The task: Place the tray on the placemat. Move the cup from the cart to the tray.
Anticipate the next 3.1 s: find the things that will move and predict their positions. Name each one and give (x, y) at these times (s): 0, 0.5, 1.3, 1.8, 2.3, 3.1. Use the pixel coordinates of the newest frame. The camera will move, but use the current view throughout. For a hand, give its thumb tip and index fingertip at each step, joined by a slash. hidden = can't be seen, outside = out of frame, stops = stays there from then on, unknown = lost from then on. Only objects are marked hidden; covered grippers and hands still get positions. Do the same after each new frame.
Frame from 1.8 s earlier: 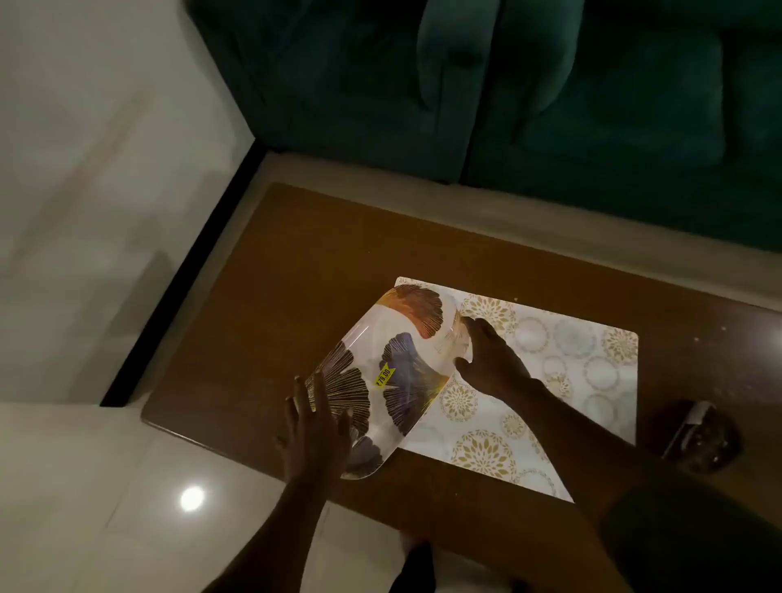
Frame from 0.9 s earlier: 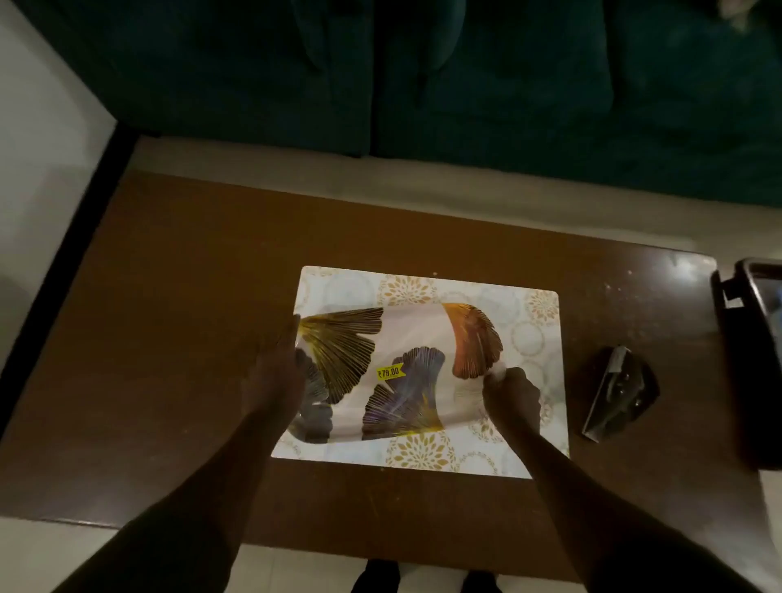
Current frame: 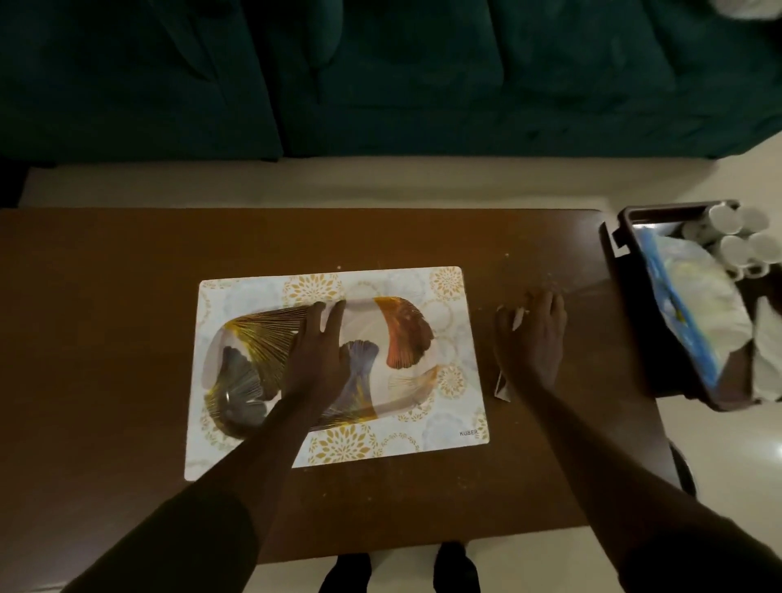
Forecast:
metal napkin holder: (513, 357) (503, 354) (505, 328) stops
white cup: (731, 253) (731, 253) (731, 253) (731, 253) (731, 253) outside
white cup: (764, 248) (764, 248) (764, 248) (764, 248) (764, 248) outside
clear zip bag with blue seal: (696, 300) (696, 300) (696, 300) (697, 299) (712, 287) (712, 287)
yellow soya chunks packet: (706, 297) (706, 297) (706, 297) (721, 299) (742, 313) (742, 313)
left hand: (347, 343)/(339, 301) (426, 344)/(423, 305) (559, 323)/(540, 293) (713, 250)/(719, 226) (777, 254)/(756, 224) outside
right hand: (506, 306)/(527, 297) (497, 356)/(517, 318) (668, 297)/(667, 282) outside outside outside

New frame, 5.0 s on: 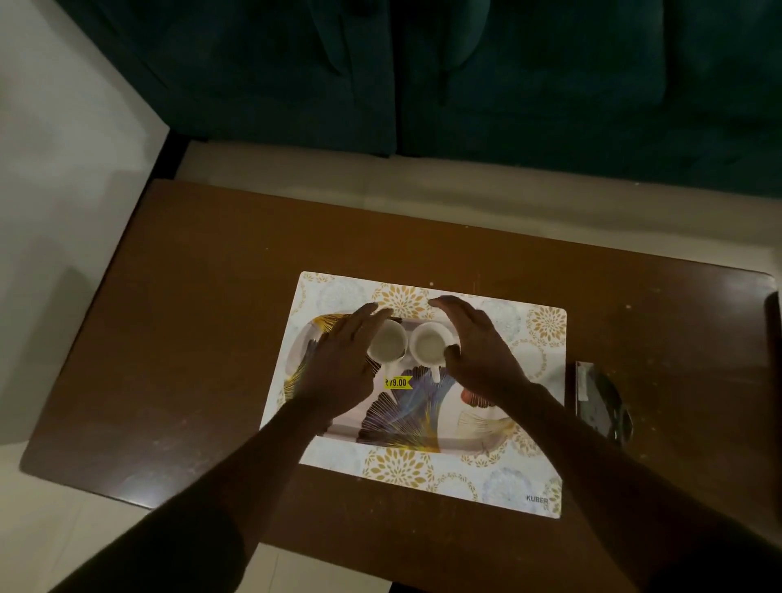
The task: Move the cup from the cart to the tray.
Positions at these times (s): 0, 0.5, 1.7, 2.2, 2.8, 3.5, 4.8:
white cup: (387, 342) (369, 352) (384, 348) stops
white cup: hidden hidden hidden outside outside outside (485, 410)
white cup: hidden hidden hidden outside outside outside (556, 372)
left hand: (365, 364)/(385, 309) (393, 369)/(353, 333) (392, 340)/(386, 284) (628, 298)/(623, 252) outside outside (518, 437)/(481, 370)
right hand: (446, 351)/(436, 299) (419, 369)/(459, 338) (463, 314)/(495, 292) (761, 304)/(770, 293) outside outside (539, 402)/(555, 340)

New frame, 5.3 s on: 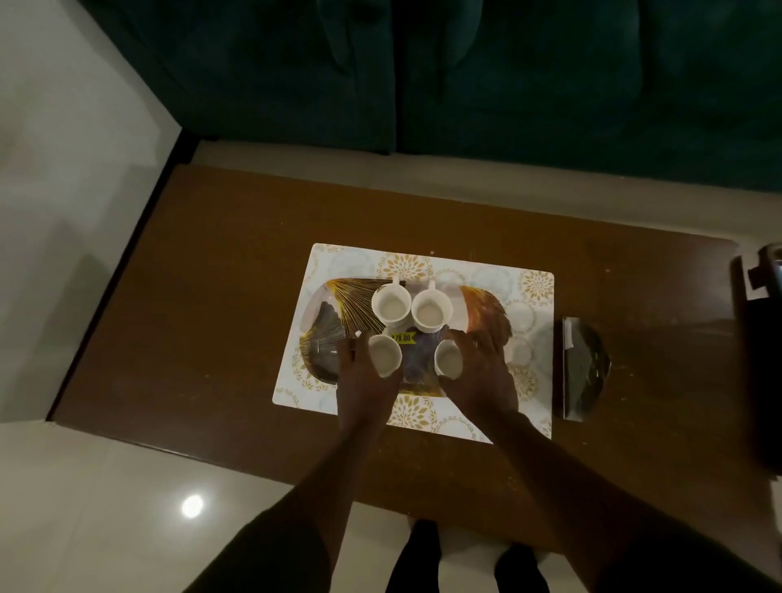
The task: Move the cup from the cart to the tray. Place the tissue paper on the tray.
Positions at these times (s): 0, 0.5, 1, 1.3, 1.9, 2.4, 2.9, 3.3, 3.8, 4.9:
white cup: (382, 355) (384, 353) (386, 351) (389, 350) (386, 348) (388, 343) stops
white cup: (450, 358) (445, 362) (436, 362) (429, 362) (427, 356) (429, 352) stops
left hand: (405, 365)/(372, 335) (375, 362)/(359, 322) (390, 376)/(367, 345) (390, 369)/(368, 343) (390, 367)/(368, 344) (394, 363)/(369, 334) (399, 344)/(372, 315) (430, 325)/(410, 299) (585, 312)/(566, 283) outside
right hand: (436, 371)/(451, 331) (471, 365)/(473, 326) (460, 365)/(467, 357) (432, 385)/(441, 395) (420, 382)/(427, 392) (420, 373)/(435, 389) (467, 342)/(473, 351) (509, 327)/(506, 326) (691, 334)/(684, 329) outside

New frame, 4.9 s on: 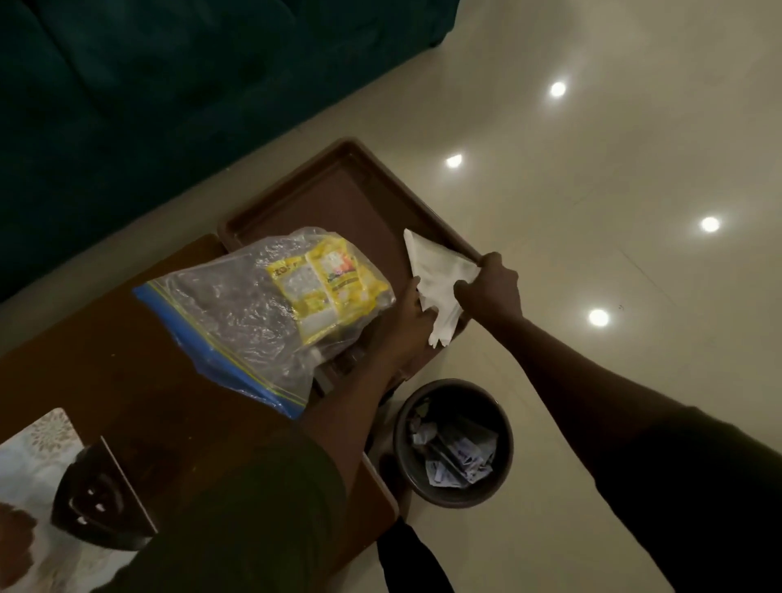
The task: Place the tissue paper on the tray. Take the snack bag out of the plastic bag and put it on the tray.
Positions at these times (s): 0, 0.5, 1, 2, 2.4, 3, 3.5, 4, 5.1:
folded white tissue paper: (440, 279) (431, 270) (400, 269) outside (9, 507) (33, 517) (51, 520) (93, 555) (93, 555)
right hand: (459, 286)/(477, 267) (445, 288)/(472, 257) (406, 270)/(420, 250) (24, 509)/(55, 481) (52, 527)/(62, 489) (48, 527)/(65, 506) (52, 526)/(62, 508) (45, 484)/(77, 485) (239, 328)/(251, 308)

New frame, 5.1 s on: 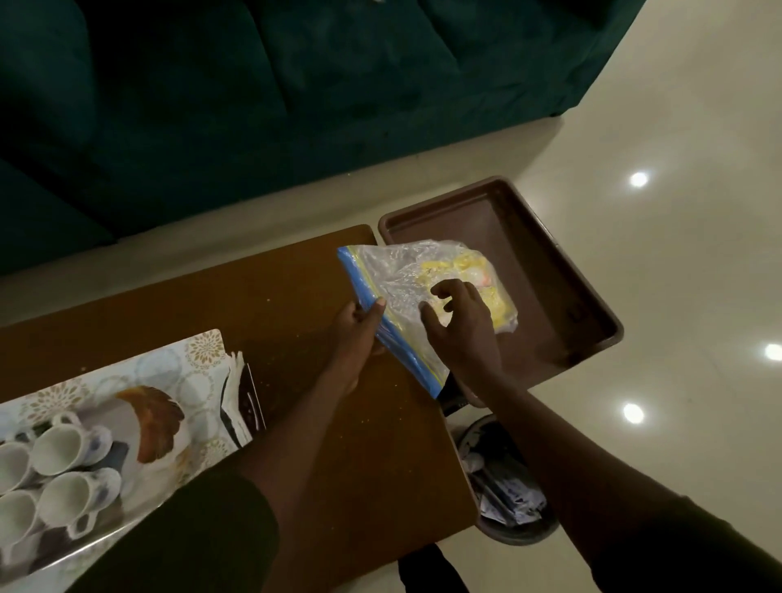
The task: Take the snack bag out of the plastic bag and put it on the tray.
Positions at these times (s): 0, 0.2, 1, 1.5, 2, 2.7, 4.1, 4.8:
clear zip bag with blue seal: (422, 300) (433, 290) (353, 350) (332, 364) (340, 365) (346, 360) (347, 351) (370, 347)
yellow soya chunks packet: (470, 287) (477, 288) (354, 361) (331, 372) (331, 354) (344, 326) (444, 236) (476, 329)
yellow soya chunks packet: hidden hidden hidden hidden hidden hidden (324, 367) (345, 352)
left hand: (380, 299)/(376, 305) (400, 296)/(401, 300) (317, 316)/(305, 336) (301, 333)/(295, 343) (299, 349)/(297, 348) (286, 318)/(286, 316) (280, 273)/(288, 305) (315, 281)/(330, 298)
right hand: (423, 304)/(433, 292) (404, 317)/(419, 295) (402, 320)/(407, 309) (330, 343)/(322, 340) (326, 381)/(338, 347) (338, 311)/(327, 304) (444, 233)/(442, 215) (482, 310)/(506, 285)

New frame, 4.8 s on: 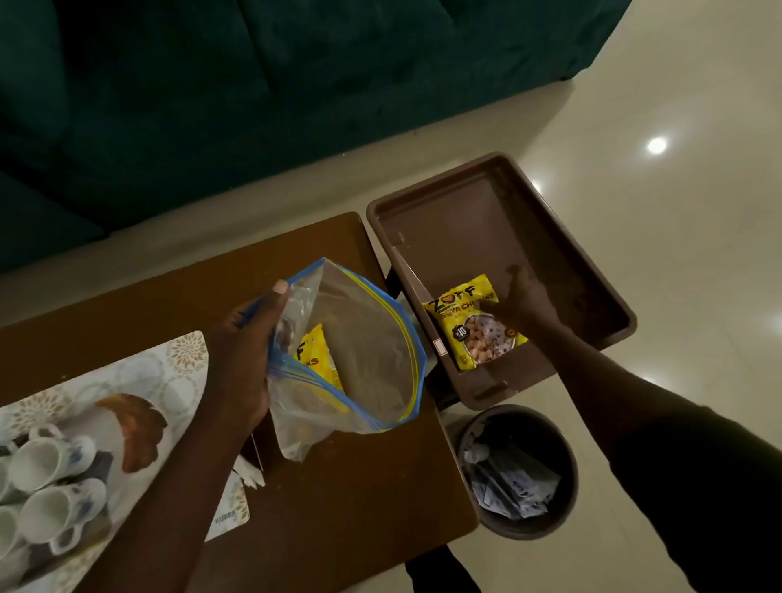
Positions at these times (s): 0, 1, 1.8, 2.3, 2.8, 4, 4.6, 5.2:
clear zip bag with blue seal: (342, 361) (328, 349) (345, 345) (346, 388) (369, 350) (376, 351) (359, 344) (406, 411)
yellow soya chunks packet: (318, 364) (329, 349) (334, 324) (398, 309) (559, 296) (534, 302) (517, 311) (517, 311)
left hand: (282, 285)/(297, 305) (284, 293)/(292, 314) (284, 296)/(296, 314) (299, 292)/(307, 307) (314, 295)/(313, 311) (318, 300)/(317, 308) (318, 301)/(326, 306) (346, 410)/(330, 339)
right hand: (479, 303)/(506, 274) (346, 320)/(334, 311) (350, 270)/(355, 276) (419, 294)/(402, 258) (575, 288)/(565, 270) (524, 269)/(522, 247) (403, 362)/(391, 344) (480, 368)/(498, 355)

